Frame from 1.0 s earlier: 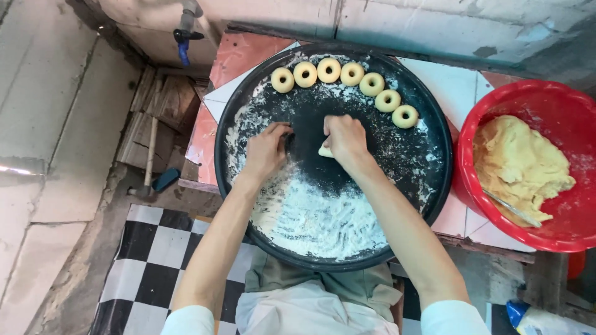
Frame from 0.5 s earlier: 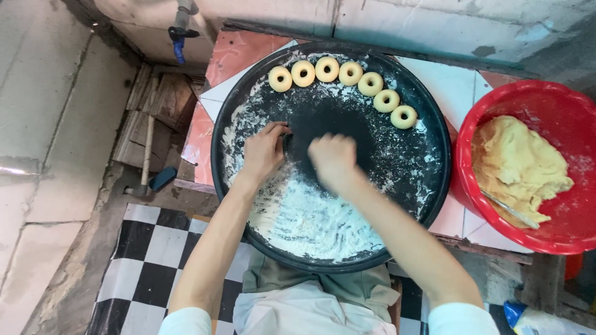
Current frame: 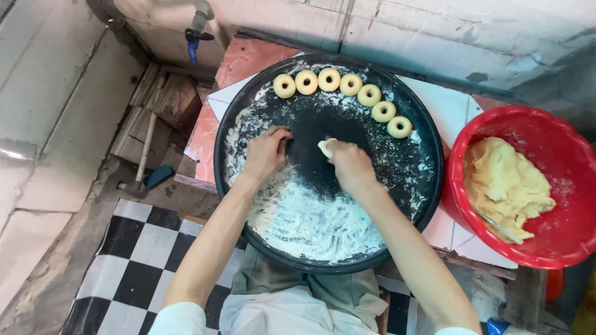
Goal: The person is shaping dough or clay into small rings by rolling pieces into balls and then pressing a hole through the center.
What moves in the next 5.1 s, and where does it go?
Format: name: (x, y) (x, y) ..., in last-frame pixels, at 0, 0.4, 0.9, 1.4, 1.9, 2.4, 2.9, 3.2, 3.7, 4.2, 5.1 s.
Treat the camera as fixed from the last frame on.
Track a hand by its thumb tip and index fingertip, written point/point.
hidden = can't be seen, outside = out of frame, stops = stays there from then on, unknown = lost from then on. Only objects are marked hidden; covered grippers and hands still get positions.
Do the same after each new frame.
small piece of pale dough: (328, 148) (338, 155) (340, 153) (332, 147) (344, 148) (344, 148) (336, 155) (335, 142) (338, 160) (334, 149) (335, 150)
right hand: (331, 160)/(331, 150) (326, 154)/(347, 128) (336, 165)/(337, 158) (338, 154)/(337, 147) (311, 289)/(324, 277) (313, 191)/(316, 199) (337, 166)/(334, 168) (336, 141)/(341, 127) (335, 168)/(335, 166) (340, 143)/(335, 133) (343, 154)/(334, 145)

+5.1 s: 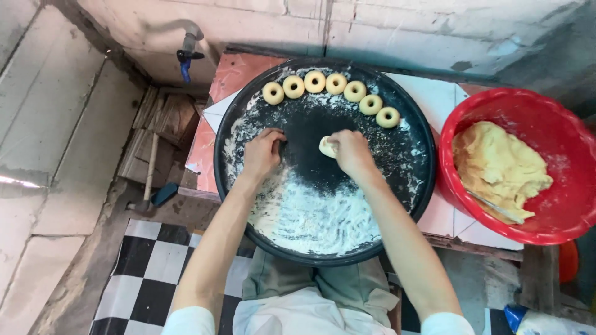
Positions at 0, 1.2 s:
left hand: (278, 141)/(285, 140) (336, 156)/(328, 141)
right hand: (337, 149)/(327, 141) (406, 184)/(429, 171)

